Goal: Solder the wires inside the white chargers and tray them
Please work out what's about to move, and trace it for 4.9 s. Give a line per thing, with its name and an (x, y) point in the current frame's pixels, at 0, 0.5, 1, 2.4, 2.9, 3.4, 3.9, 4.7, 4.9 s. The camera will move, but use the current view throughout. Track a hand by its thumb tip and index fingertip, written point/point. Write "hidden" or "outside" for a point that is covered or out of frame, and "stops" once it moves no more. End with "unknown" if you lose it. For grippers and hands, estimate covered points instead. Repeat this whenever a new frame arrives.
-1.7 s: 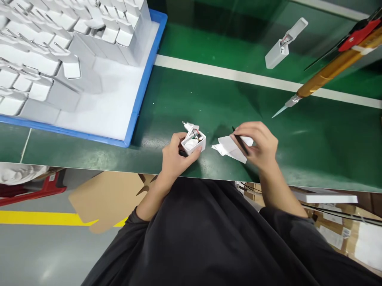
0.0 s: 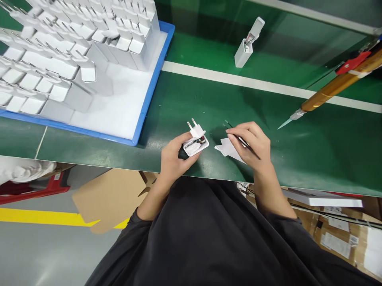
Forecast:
gold dispenser gun with red switch: (340, 83) (340, 83) (340, 83) (332, 65) (291, 18) (266, 5) (253, 42) (252, 45) (250, 48)
black tweezers: (244, 143) (229, 138) stops
white charger: (195, 144) (178, 136) (179, 132) (161, 124) (158, 124) stops
white charger: (244, 52) (244, 52) hidden (203, 133) (194, 132) (187, 132) (185, 140) (187, 142) (186, 143)
left hand: (197, 150)/(191, 136) (186, 142)/(179, 125) (182, 137)/(181, 126) (173, 131)/(155, 108) (200, 142)/(197, 110) (193, 138)/(186, 131) (193, 146)/(185, 133) (196, 148)/(188, 134) (195, 148)/(188, 135)
right hand: (232, 139)/(228, 133) (232, 93)/(237, 68) unknown

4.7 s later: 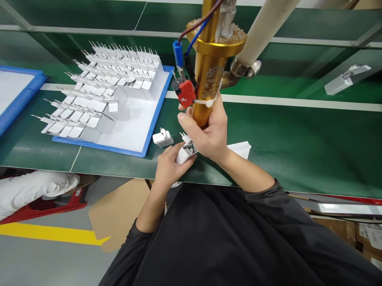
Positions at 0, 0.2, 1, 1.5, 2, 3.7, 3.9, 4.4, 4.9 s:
gold dispenser gun with red switch: (208, 87) (207, 89) (205, 87) (201, 94) (201, 96) (294, 110) (296, 90) stops
black tweezers: (225, 147) (225, 147) (225, 147) (225, 147) (225, 147) (225, 147) (225, 147) (238, 146) (229, 173)
white charger: (187, 152) (186, 153) (186, 153) (194, 155) (195, 154) (198, 160) (200, 161) stops
left hand: (194, 156)/(187, 145) (193, 157)/(187, 146) (192, 157)/(186, 147) (203, 158)/(196, 152) (204, 159)/(194, 157) (202, 159)/(200, 153) (204, 160)/(202, 155) (206, 162)/(200, 153) (209, 165)/(204, 152)
right hand: (179, 117)/(186, 101) (175, 119)/(183, 104) (169, 127)/(186, 99) (172, 127)/(184, 103) (177, 123)/(185, 108) (233, 144)/(227, 132) (227, 147)/(217, 142) (232, 148)/(230, 144) (211, 168)/(215, 167)

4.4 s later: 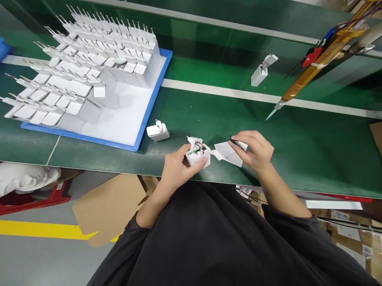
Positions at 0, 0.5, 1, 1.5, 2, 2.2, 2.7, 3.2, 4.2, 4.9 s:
black tweezers: (238, 144) (230, 172) (241, 173) (221, 141) (218, 143) stops
white charger: (158, 132) (158, 132) (158, 132) (158, 132) (158, 132) (158, 132) (158, 132) (158, 132) (152, 131) (110, 100)
white charger: (198, 155) (199, 156) (200, 155) (178, 150) (179, 152) (178, 155) (185, 156) (184, 156) (162, 139) (121, 108)
left hand: (204, 159)/(198, 149) (207, 162)/(203, 149) (205, 164)/(201, 149) (185, 154)/(182, 145) (180, 157)/(182, 140) (182, 158)/(182, 146) (188, 158)/(182, 147) (188, 157)/(180, 149) (164, 137)/(146, 114) (133, 109)/(102, 83)
right hand: (231, 145)/(230, 141) (210, 166)/(216, 165) (220, 172)/(224, 172) (221, 143)/(212, 138) (222, 144)/(210, 140) (221, 145)/(209, 140) (222, 145)/(209, 141) (221, 146)/(209, 141) stops

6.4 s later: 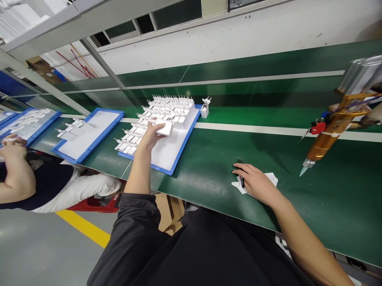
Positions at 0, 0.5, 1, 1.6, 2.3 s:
white charger: (205, 111) (205, 111) (205, 111) (201, 112) (212, 147)
left hand: (166, 125)/(160, 118) (180, 131)/(162, 114) (177, 129)/(162, 115) (174, 129)/(171, 123) (183, 124)/(182, 127)
right hand: (247, 178)/(234, 173) (246, 177)/(233, 173) (243, 166)/(235, 162) (200, 114)/(206, 102) (213, 153)/(221, 125)

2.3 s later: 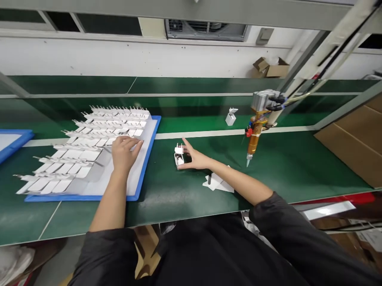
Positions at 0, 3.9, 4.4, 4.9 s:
white charger: (180, 158) (184, 180) stops
left hand: (142, 141)/(142, 145) (190, 186)/(185, 178) (190, 186)/(184, 178) (193, 186)/(183, 174)

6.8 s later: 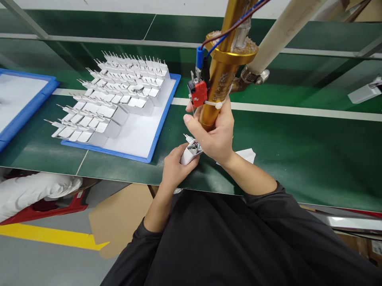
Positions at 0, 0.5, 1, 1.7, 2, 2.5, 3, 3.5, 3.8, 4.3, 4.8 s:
gold dispenser gun with red switch: (217, 92) (218, 89) (219, 96) (217, 94) (226, 80) (225, 81) (223, 80) (238, 71) (262, 69) (273, 80) hidden
white charger: (190, 153) (191, 151) (198, 153) (195, 149) (186, 152) (186, 148) (185, 153) (148, 128) (128, 122) (130, 131) (130, 131)
white charger: (217, 121) (217, 121) (217, 121) (217, 121) (217, 121) (217, 121) (217, 121) (217, 121) (217, 121) (219, 115) (181, 150)
left hand: (196, 157)/(192, 148) (196, 157)/(190, 149) (209, 157)/(198, 151) (200, 156)/(192, 150) (190, 159)/(184, 152) (188, 149)/(186, 136) (191, 154)/(188, 145) (159, 133)/(145, 121) (141, 125)/(116, 111) (225, 124)/(208, 96) (184, 163)/(180, 129)
right hand: (186, 118)/(198, 103) (180, 124)/(197, 100) (183, 124)/(194, 110) (195, 118)/(199, 106) (203, 104)/(210, 90) (202, 98)/(205, 88) (202, 96)/(202, 87) (217, 91)/(220, 90) (243, 90)/(250, 92) (249, 98)/(261, 105) unknown

